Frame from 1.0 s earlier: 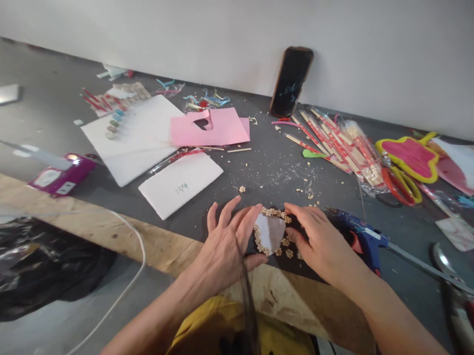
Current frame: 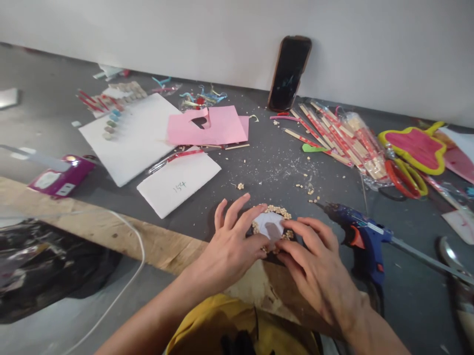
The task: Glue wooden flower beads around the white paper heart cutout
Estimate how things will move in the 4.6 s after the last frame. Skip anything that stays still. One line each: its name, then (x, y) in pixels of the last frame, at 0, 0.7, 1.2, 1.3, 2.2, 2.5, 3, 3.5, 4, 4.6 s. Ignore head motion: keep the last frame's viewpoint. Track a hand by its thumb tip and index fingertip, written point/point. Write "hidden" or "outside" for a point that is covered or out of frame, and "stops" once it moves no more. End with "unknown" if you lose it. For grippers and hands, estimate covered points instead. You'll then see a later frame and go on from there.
wooden flower bead: (289, 249) (289, 249) (289, 249) (289, 249) (289, 249) (289, 247) (289, 243) (294, 239) (284, 236) hidden
right hand: (284, 247)/(276, 244) (298, 243)/(292, 233) (289, 243)/(285, 238) (288, 243)/(284, 237) (300, 239)/(291, 236) (290, 247)/(276, 237) (288, 247)/(283, 236) (299, 242)/(297, 239) (293, 236)/(287, 231) (287, 247)/(280, 240)

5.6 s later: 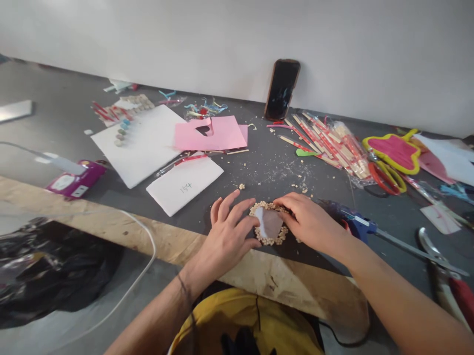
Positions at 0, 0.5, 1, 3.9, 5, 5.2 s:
left hand: (259, 236)/(257, 226) (249, 227)/(253, 217) (260, 250)/(266, 206) (279, 262)/(274, 189) (270, 248)/(272, 224) (267, 244)/(271, 228)
right hand: (282, 210)/(273, 205) (290, 211)/(278, 203) (281, 239)/(275, 234) unknown

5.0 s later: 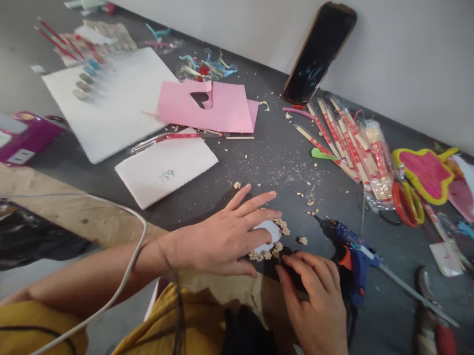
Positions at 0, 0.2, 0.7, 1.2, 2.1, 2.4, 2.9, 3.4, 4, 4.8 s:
blue hot glue gun: (355, 248) (355, 248) (355, 248) (355, 248) (381, 296) (339, 309) (327, 310) (321, 307) (319, 306) (317, 305)
left hand: (257, 271)/(265, 242) (254, 265)/(263, 245) (256, 262)/(260, 248) (258, 270)/(257, 250) (256, 260)/(258, 252) stops
right hand: (282, 265)/(285, 258) (277, 263)/(276, 253) (274, 260)/(270, 252) (299, 269)/(307, 258) (372, 318)/(355, 293) (318, 315)/(322, 296) (313, 314)/(311, 296) (309, 314)/(307, 299) (307, 316)/(305, 297) (304, 314)/(301, 298)

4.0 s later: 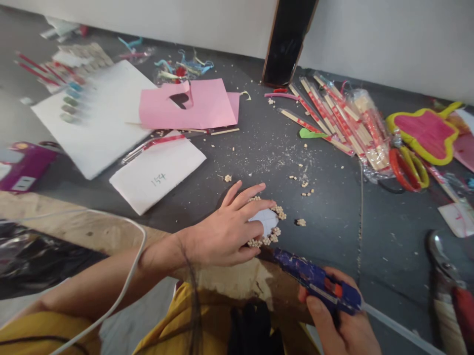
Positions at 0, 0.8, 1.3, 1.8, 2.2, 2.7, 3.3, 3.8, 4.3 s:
blue hot glue gun: (323, 282) (321, 282) (348, 279) (352, 234) stops
left hand: (255, 246)/(253, 241) (257, 245)/(255, 241) (256, 247)/(254, 241) (257, 247)/(255, 240) (258, 247)/(263, 235) (258, 247)/(262, 235) (258, 245)/(265, 233) (258, 245)/(258, 238) (259, 251)/(259, 237)
right hand: (313, 294)/(310, 276) (310, 293)/(307, 277) (328, 300)/(329, 278) unknown

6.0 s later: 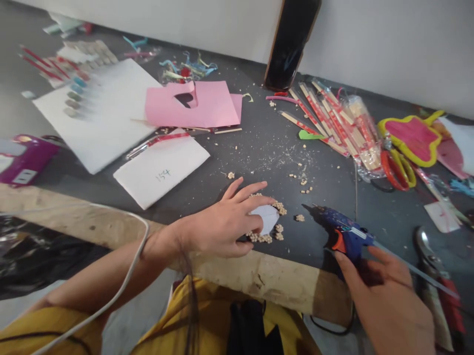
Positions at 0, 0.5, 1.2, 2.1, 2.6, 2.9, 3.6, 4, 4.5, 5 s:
blue hot glue gun: (348, 229) (353, 256) hidden hidden (313, 271) (314, 270) (352, 239) (340, 228) stops
right hand: (340, 254)/(362, 255) (339, 281)/(334, 266) unknown

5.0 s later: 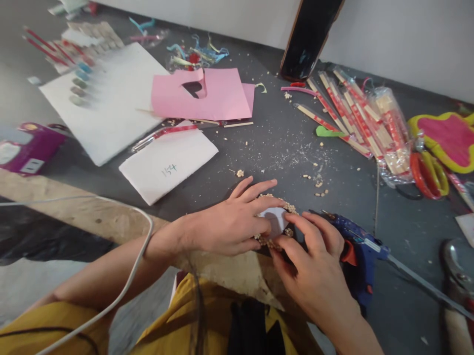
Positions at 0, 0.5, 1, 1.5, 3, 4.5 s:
left hand: (259, 241)/(264, 237) (263, 241)/(265, 237) (260, 240)/(264, 237) (260, 241)/(268, 237) (279, 242)/(275, 238) (269, 238)/(268, 236)
right hand: (277, 243)/(275, 239) (276, 242)/(269, 233) (277, 242)/(278, 235) (281, 242)/(282, 234) (368, 269)/(365, 259) (291, 246)/(285, 235)

